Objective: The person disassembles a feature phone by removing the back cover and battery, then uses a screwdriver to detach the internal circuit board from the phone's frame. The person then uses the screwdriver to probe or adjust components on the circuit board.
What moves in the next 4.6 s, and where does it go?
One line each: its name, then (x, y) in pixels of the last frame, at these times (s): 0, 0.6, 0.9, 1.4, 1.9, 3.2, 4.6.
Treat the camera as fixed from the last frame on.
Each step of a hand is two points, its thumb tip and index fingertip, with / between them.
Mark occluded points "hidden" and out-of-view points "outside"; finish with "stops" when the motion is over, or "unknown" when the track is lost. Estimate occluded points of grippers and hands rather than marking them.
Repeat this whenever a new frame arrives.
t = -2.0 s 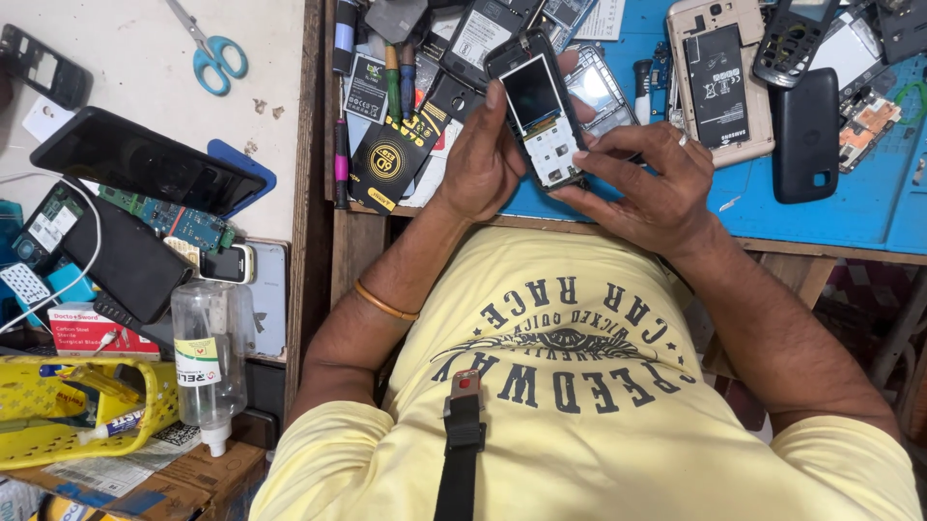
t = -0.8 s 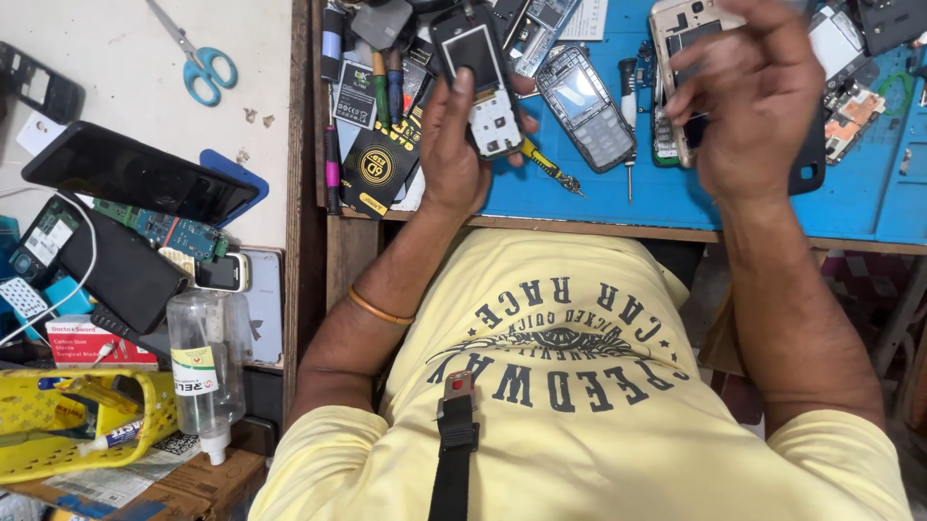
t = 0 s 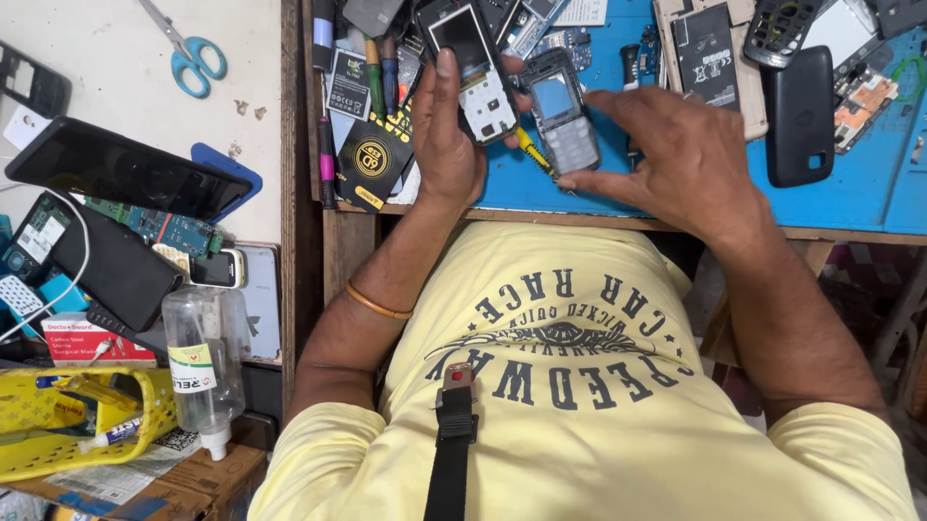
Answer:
black feature phone frame: (468, 65) (491, 68) (511, 69) (520, 75) (535, 84) (520, 71) (498, 52)
phone circuit board with screen and white keypad: (474, 74) (497, 74) (518, 77) (527, 83) (540, 94) (527, 77) (510, 55)
black and white screwdriver: (632, 94) (628, 97) (672, 118) (655, 125) (648, 102) (629, 170) (553, 166)
left hand: (438, 62)/(484, 50) (483, 77)/(503, 47) (498, 82)/(507, 48) (516, 91)/(519, 51) (525, 100)/(529, 58) (512, 78)/(520, 52) (489, 50)/(495, 38)
right hand: (578, 168)/(604, 97) (632, 110)/(650, 103) (644, 121)/(667, 92) (632, 126)/(667, 103) (637, 103)/(657, 84) (603, 167)/(625, 155) (540, 181)/(538, 167)

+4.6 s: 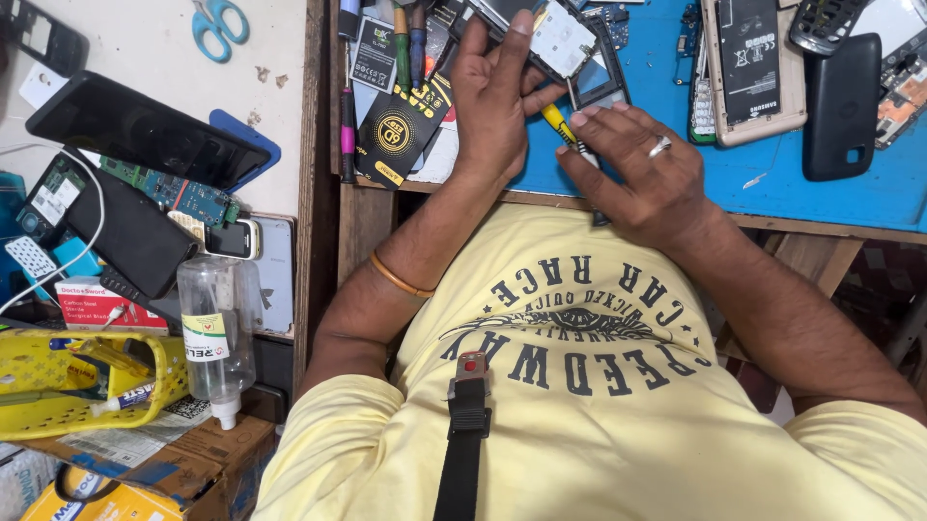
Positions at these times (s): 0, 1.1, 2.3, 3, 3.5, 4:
black feature phone frame: (529, 26) (539, 23) (533, 23) (520, 24) (528, 43) (529, 65)
phone circuit board with screen and white keypad: (542, 30) (552, 26) (541, 24) (529, 22) (536, 43) (535, 65)
black and white screwdriver: (585, 148) (584, 139) (608, 139) (610, 132) (652, 141) (734, 136)
left hand: (521, 23)/(526, 12) (533, 24)/(534, 11) (570, 74)/(564, 39) (556, 60)/(555, 26) (570, 81)/(546, 2) (570, 103)/(555, 21)
right hand: (565, 165)/(564, 150) (565, 167)/(565, 159) (582, 142)/(582, 130) (593, 128)/(587, 103) (618, 120)/(616, 106) (690, 140)/(691, 106)

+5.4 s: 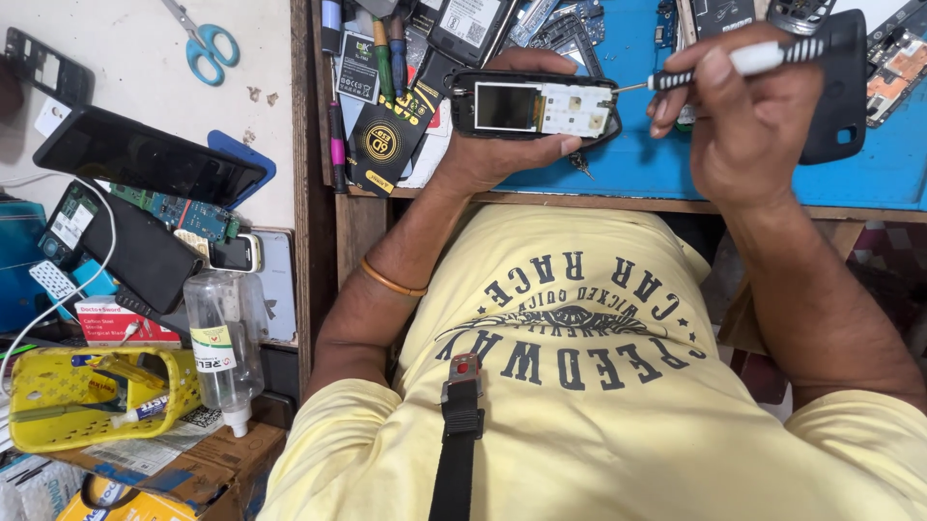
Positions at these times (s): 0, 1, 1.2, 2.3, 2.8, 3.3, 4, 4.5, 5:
black feature phone frame: (533, 107) (546, 114) (553, 123) (530, 81) (535, 93) (533, 92) (516, 77) (551, 130) (556, 133)
phone circuit board with screen and white keypad: (542, 109) (555, 115) (562, 127) (540, 94) (545, 108) (552, 99) (530, 89) (544, 147) (547, 149)
black and white screwdriver: (731, 64) (727, 67) (729, 76) (667, 112) (671, 107) (690, 63) (760, 57) (727, 112) (715, 128)
left hand: (574, 145)/(566, 69) (584, 156)/(582, 83) (589, 159)/(595, 97) (458, 72)/(546, 63) (467, 63)/(541, 87) (569, 152)/(552, 10) (538, 117)/(554, 29) (527, 110)/(589, 130) (537, 111)/(578, 147)
right hand: (721, 53)/(686, 76) (708, 65)/(676, 78) (707, 72)/(679, 84) (638, 110)/(626, 90) (643, 114)/(632, 105) (686, 51)/(667, 70) (739, 53)/(723, 52) (704, 115)/(701, 90) (687, 120)/(683, 106)

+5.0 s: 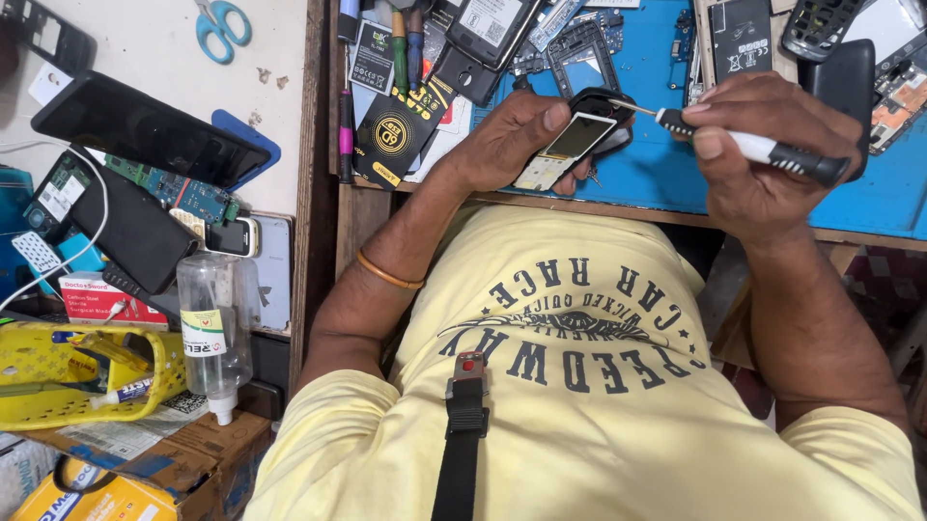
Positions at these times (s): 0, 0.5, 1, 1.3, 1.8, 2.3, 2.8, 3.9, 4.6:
black feature phone frame: (578, 136) (592, 145) (549, 83) (534, 92) (535, 77) stops
phone circuit board with screen and white keypad: (565, 152) (580, 207) (575, 195) (575, 195) (574, 200) (574, 191) (571, 199) outside outside
black and white screwdriver: (736, 142) (740, 98) (714, 56) (690, 100) (656, 117) stops
yellow screwdriver: (577, 163) (577, 163) (577, 163) (577, 163) (577, 163) hidden hidden (766, 71) (800, 83)
left hand: (560, 113)/(594, 152) (578, 116)/(620, 149) (539, 54)/(570, 74) (512, 39)/(534, 51) (473, 35)/(492, 12) (556, 194)/(584, 152) (553, 216)/(587, 172) (509, 0)/outside outside
right hand: (711, 132)/(705, 119) (729, 86)/(705, 103) (689, 76)/(736, 42) (718, 111)/(736, 66) (628, 227)/(598, 196) (632, 155)/(622, 135) (620, 158)/(624, 142) (781, 88)/(802, 45) outside

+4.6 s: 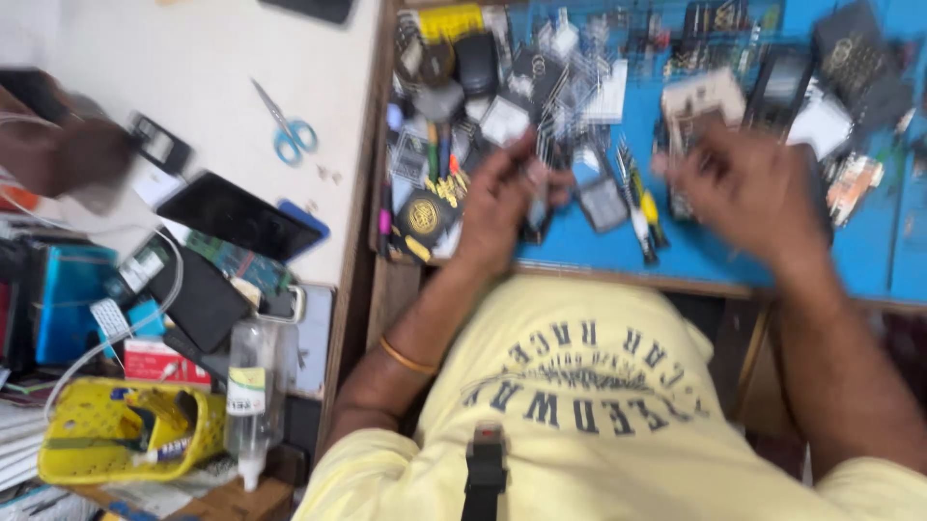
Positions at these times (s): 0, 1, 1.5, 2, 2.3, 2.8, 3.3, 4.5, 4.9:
phone circuit board with screen and white keypad: (545, 162) (648, 200) (695, 190) (663, 202) (659, 204) (661, 185) (649, 186) (641, 182) (630, 174)
left hand: (547, 175)/(543, 133) (287, 168)/(108, 82) unknown
right hand: (656, 172)/(671, 133) (669, 184)/(658, 165) (703, 205)/(712, 154) (668, 212)/(667, 177) (662, 212)/(663, 175) (664, 208)/(674, 161) (653, 212)/(664, 161) (655, 211)/(652, 168) (641, 214)/(652, 170)

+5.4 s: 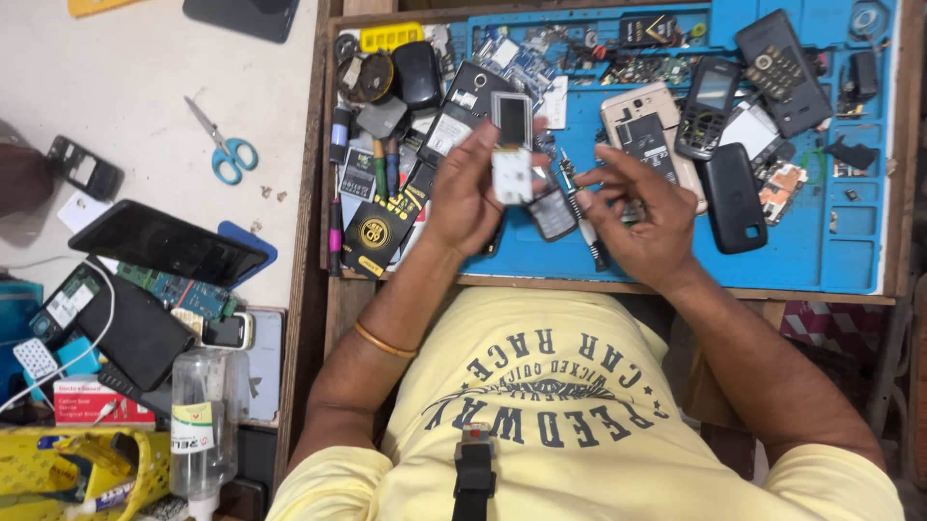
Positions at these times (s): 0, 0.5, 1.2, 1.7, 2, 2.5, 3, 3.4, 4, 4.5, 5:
phone circuit board with screen and white keypad: (511, 146) (417, 125) (419, 128) (420, 127) (418, 125) (418, 127) (403, 117) (403, 118) (413, 125) stops
grey phone front cover: (547, 200) (532, 203) (521, 218) (517, 230) stops
yellow screwdriver: (577, 191) (577, 191) (577, 191) (577, 191) (577, 191) (577, 191) (577, 191) (559, 177) (558, 196) (568, 194) (558, 193)
left hand: (485, 129)/(519, 116) (385, 118)/(416, 91) (387, 121)/(416, 89) (384, 120)/(421, 90) (379, 117)/(422, 92) (379, 116)/(421, 87) (366, 108)/(365, 64) (367, 106)/(373, 62) (384, 113)/(403, 73) stops
right hand: (585, 197)/(602, 146) (531, 238)/(533, 189) (505, 279)/(498, 239) (522, 252)/(525, 216) (547, 223)/(552, 192) (567, 202)/(562, 177) (561, 207)/(563, 178) (564, 206)/(563, 178) (574, 203)/(563, 174) (588, 191)/(573, 162) (585, 187)/(586, 156)

